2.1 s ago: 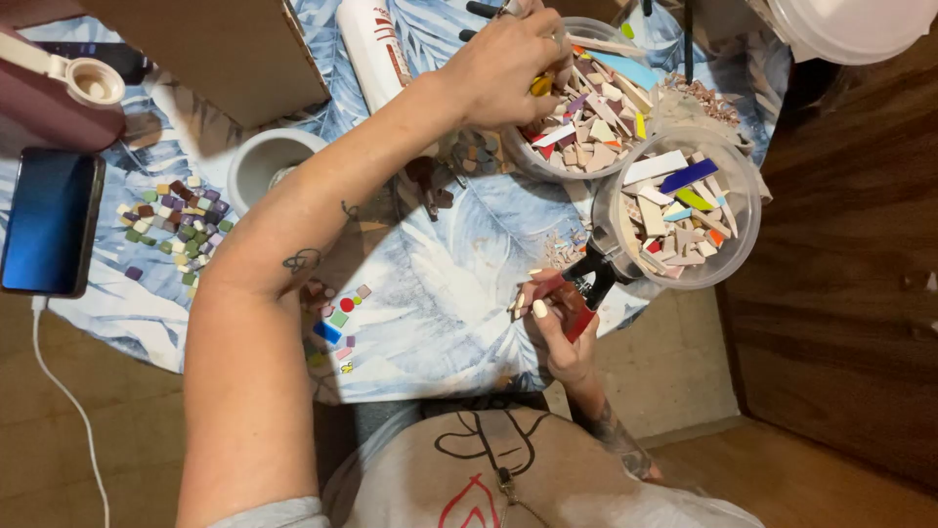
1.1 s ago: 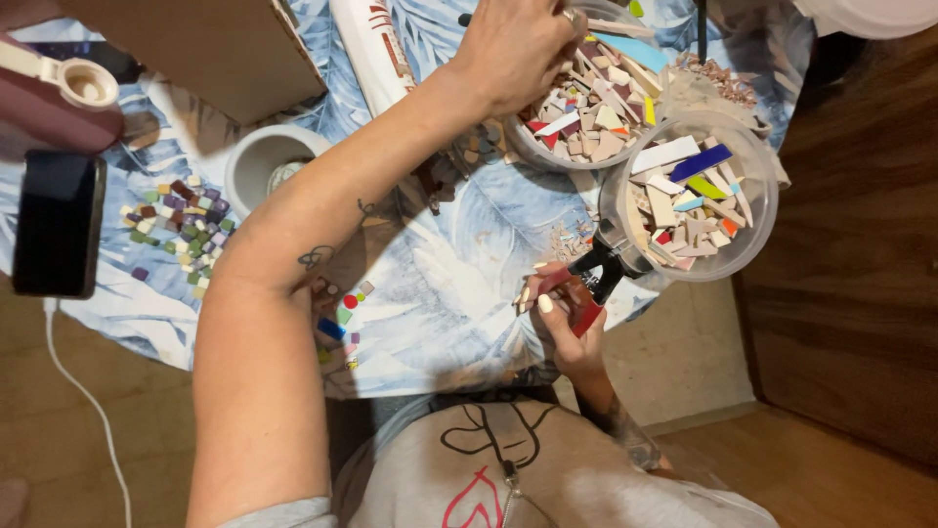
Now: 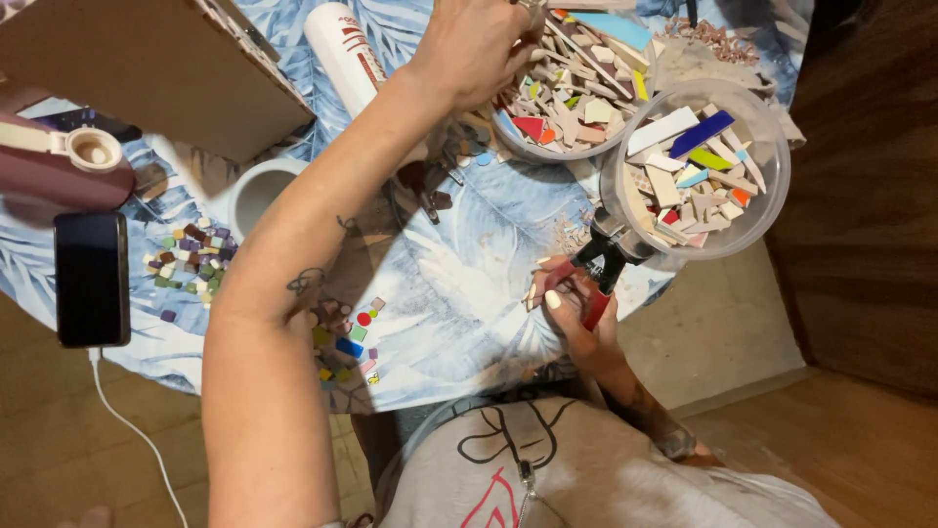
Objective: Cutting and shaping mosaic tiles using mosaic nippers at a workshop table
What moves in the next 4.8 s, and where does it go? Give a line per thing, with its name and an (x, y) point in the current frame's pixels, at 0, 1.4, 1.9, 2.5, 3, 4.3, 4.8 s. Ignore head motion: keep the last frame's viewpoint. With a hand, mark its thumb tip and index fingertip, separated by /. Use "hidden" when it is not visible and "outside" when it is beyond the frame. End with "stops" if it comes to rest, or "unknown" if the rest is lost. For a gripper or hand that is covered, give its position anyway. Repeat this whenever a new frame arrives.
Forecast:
left hand: (536, 49)/(518, 37) (542, 107)/(538, 65) (541, 90)/(537, 52) (523, 69)/(543, 31) (568, 125)/(559, 117) (549, 94)/(521, 80) (568, 83)/(568, 77)

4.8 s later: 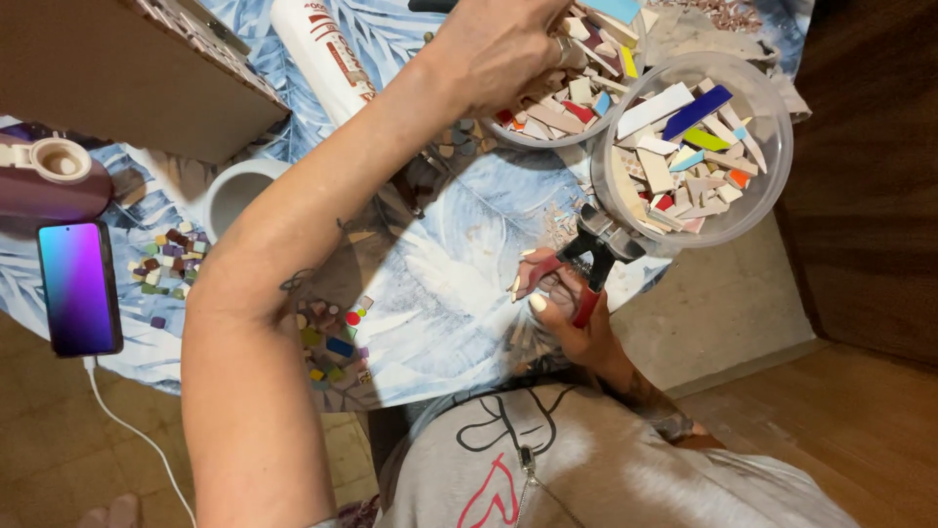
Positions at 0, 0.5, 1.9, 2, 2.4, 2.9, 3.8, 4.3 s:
red-handled mosaic nippers: (591, 254) (588, 250) (597, 234) (579, 239) (567, 250) (568, 256) (559, 259) (541, 247)
small yellow tile sliver: hidden hidden (495, 274) (479, 277) (455, 309) (452, 318) (445, 302) (437, 291)
left hand: (555, 60)/(555, 53) (561, 43)/(549, 55) (450, 247)/(454, 264) (437, 259)/(447, 267) (425, 293)/(433, 294) (426, 305)/(421, 306) (421, 286)/(419, 294) (403, 269)/(408, 284)
right hand: (537, 303)/(527, 262) (534, 299)/(525, 260) (630, 267)/(609, 219) (621, 277)/(597, 222) (627, 286)/(587, 221) (631, 290)/(588, 226) (608, 293)/(578, 239) (606, 290)/(584, 231)

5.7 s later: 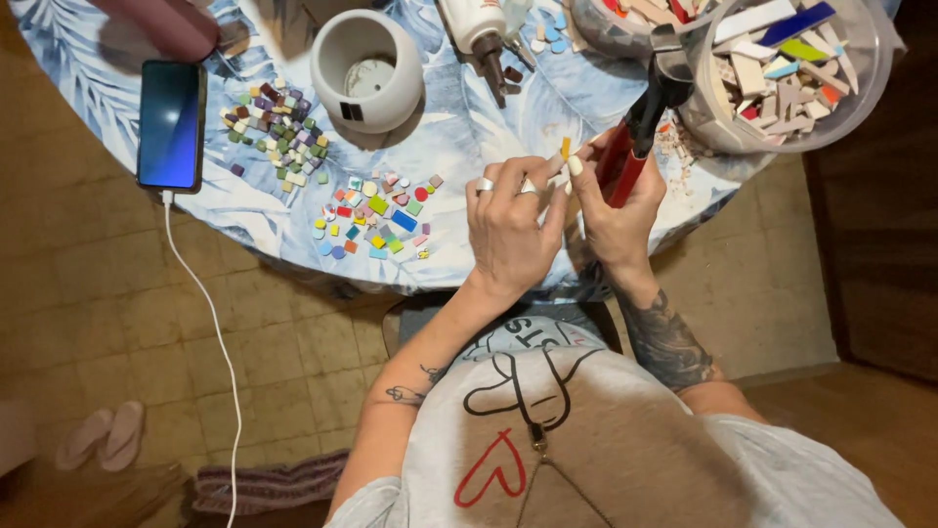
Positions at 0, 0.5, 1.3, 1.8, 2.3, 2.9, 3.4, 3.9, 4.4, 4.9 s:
red-handled mosaic nippers: (645, 114) (633, 115) (605, 122) (636, 139) (621, 170) (609, 169) (610, 170) (612, 171) (610, 168) (681, 163)
small yellow tile sliver: (566, 150) (573, 149) (559, 162) (551, 171) (544, 166) (534, 167) (536, 165) (540, 167) (535, 165) hidden
left hand: (566, 187)/(561, 170) (569, 192)/(569, 165) (546, 169)/(569, 173) (534, 173)/(551, 195) (530, 163)/(520, 185) (522, 164)/(512, 190) (526, 162)/(524, 179) (527, 162)/(522, 183) (525, 161)/(522, 177) (469, 178)/(435, 160)
right hand: (574, 158)/(598, 144) (575, 159)/(600, 140) (576, 159)/(587, 139) (596, 180)/(600, 159) (669, 199)/(635, 150) (662, 189)/(624, 145) (658, 193)/(627, 153) (670, 197)/(631, 156) (648, 187)/(627, 155) (652, 211)/(666, 192)

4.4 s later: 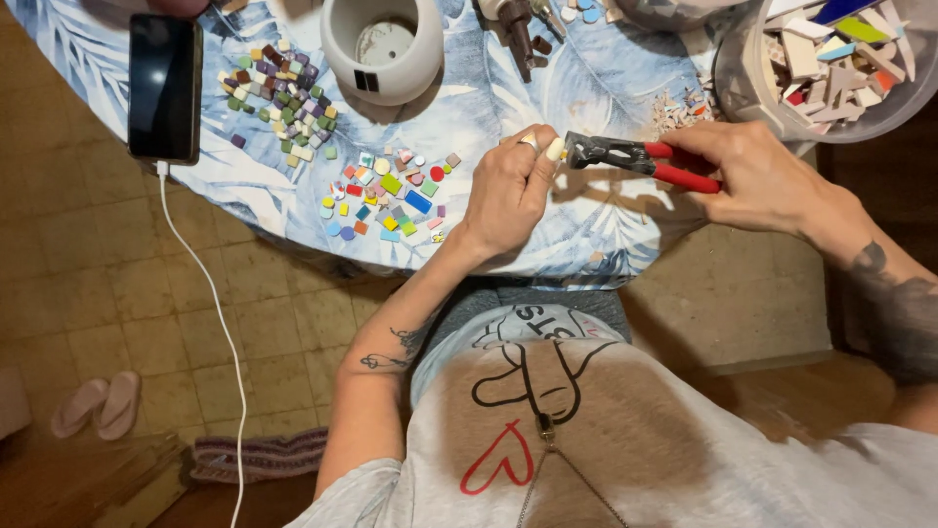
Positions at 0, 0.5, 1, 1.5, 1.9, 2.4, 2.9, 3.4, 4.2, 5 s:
red-handled mosaic nippers: (638, 157) (715, 156) (633, 185) (739, 140) (672, 159) (647, 175) (605, 190) stops
left hand: (554, 150)/(548, 166) (489, 164)/(454, 144) (567, 214)/(550, 195) (591, 171)/(581, 147) outside outside outside outside outside outside
right hand: (677, 180)/(656, 144) (680, 205)/(696, 186) (653, 223)/(663, 189) (713, 161)/(728, 140) (651, 173)/(657, 144) (643, 189)/(650, 156) (615, 210)/(630, 157) (622, 192)/(629, 153) stops

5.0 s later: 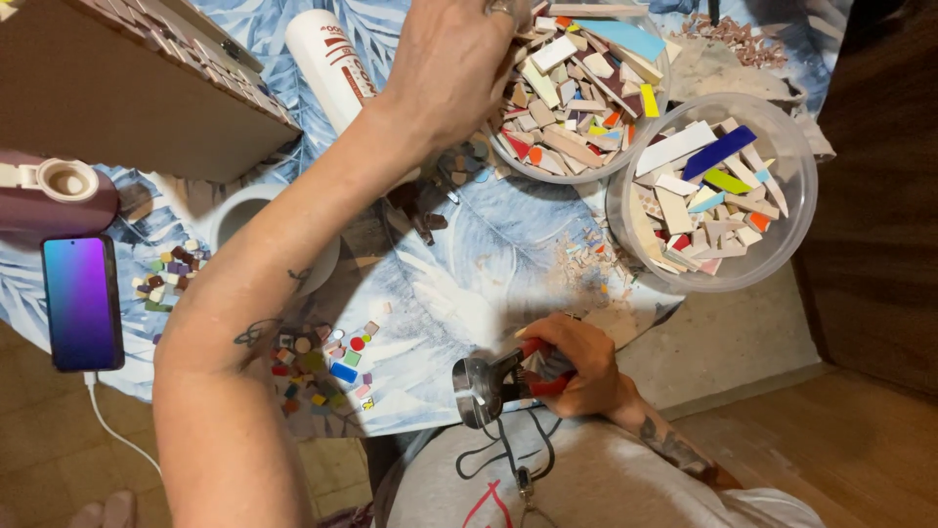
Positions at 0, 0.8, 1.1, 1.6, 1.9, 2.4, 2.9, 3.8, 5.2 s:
red-handled mosaic nippers: (506, 380) (501, 377) (499, 377) (499, 378) (497, 380) (494, 380) (491, 379) (480, 325) (482, 320)
left hand: (510, 42)/(492, 37) (548, 86)/(540, 58) (532, 77)/(522, 52) (573, 106)/(563, 89) (601, 123)/(582, 90) (599, 63)/(581, 82) (531, 41)/(531, 30) (456, 437)/(458, 408) (453, 363)/(456, 349)
right hand: (523, 372)/(524, 339) (516, 394)/(523, 345) (514, 400)/(522, 351) (519, 384)/(524, 345) (516, 379)/(525, 344) (510, 398)/(520, 341) (509, 387)/(519, 342) (490, 378)/(498, 305) (627, 94)/(633, 19)

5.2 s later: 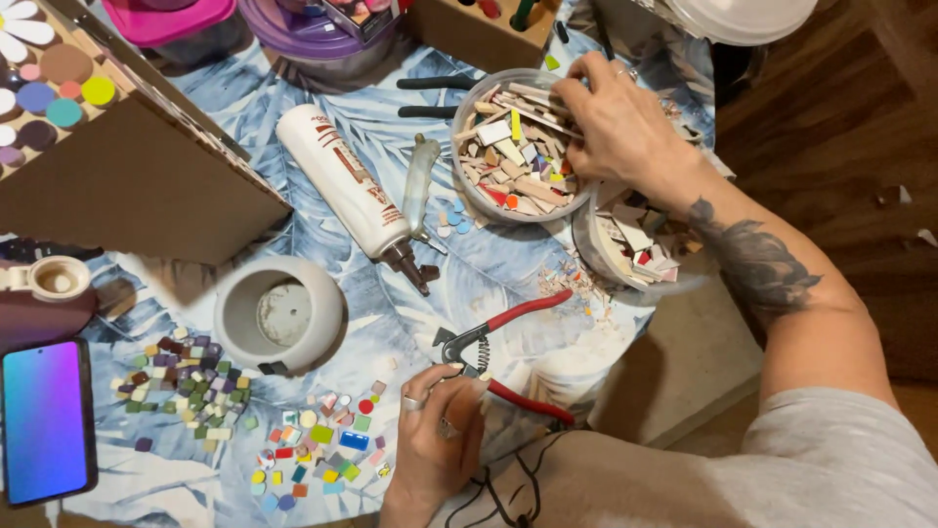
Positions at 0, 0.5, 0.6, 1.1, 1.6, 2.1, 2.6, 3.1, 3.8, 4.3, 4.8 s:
wide maroon tile piece: (533, 94) (525, 102) (520, 99) (529, 87) (502, 220) (477, 310) (484, 306) (484, 309) (517, 310) (654, 272) (645, 308)
long yellow tile strip: hidden hidden hidden hidden hidden (487, 279) (497, 275) (494, 281) (560, 317) (564, 333) (516, 480)
left hand: (472, 398)/(475, 381) (471, 404)/(484, 393) (469, 407)/(488, 395) (463, 409)/(486, 395) (530, 348)/(476, 280) (444, 279)/(486, 242) (479, 286)/(490, 247) (479, 286)/(489, 249) (530, 296)/(527, 283) (518, 334)/(528, 323) (477, 481)/(481, 466)
right hand: (573, 148)/(568, 93) (544, 116)/(567, 101) (548, 113)/(567, 102) (566, 106)/(579, 101) (527, 246)/(522, 222) (503, 312)/(506, 282) (526, 282)/(521, 265) (520, 296)/(517, 280) (540, 318)/(543, 306) (667, 262)/(690, 235) (501, 408)/(526, 400)

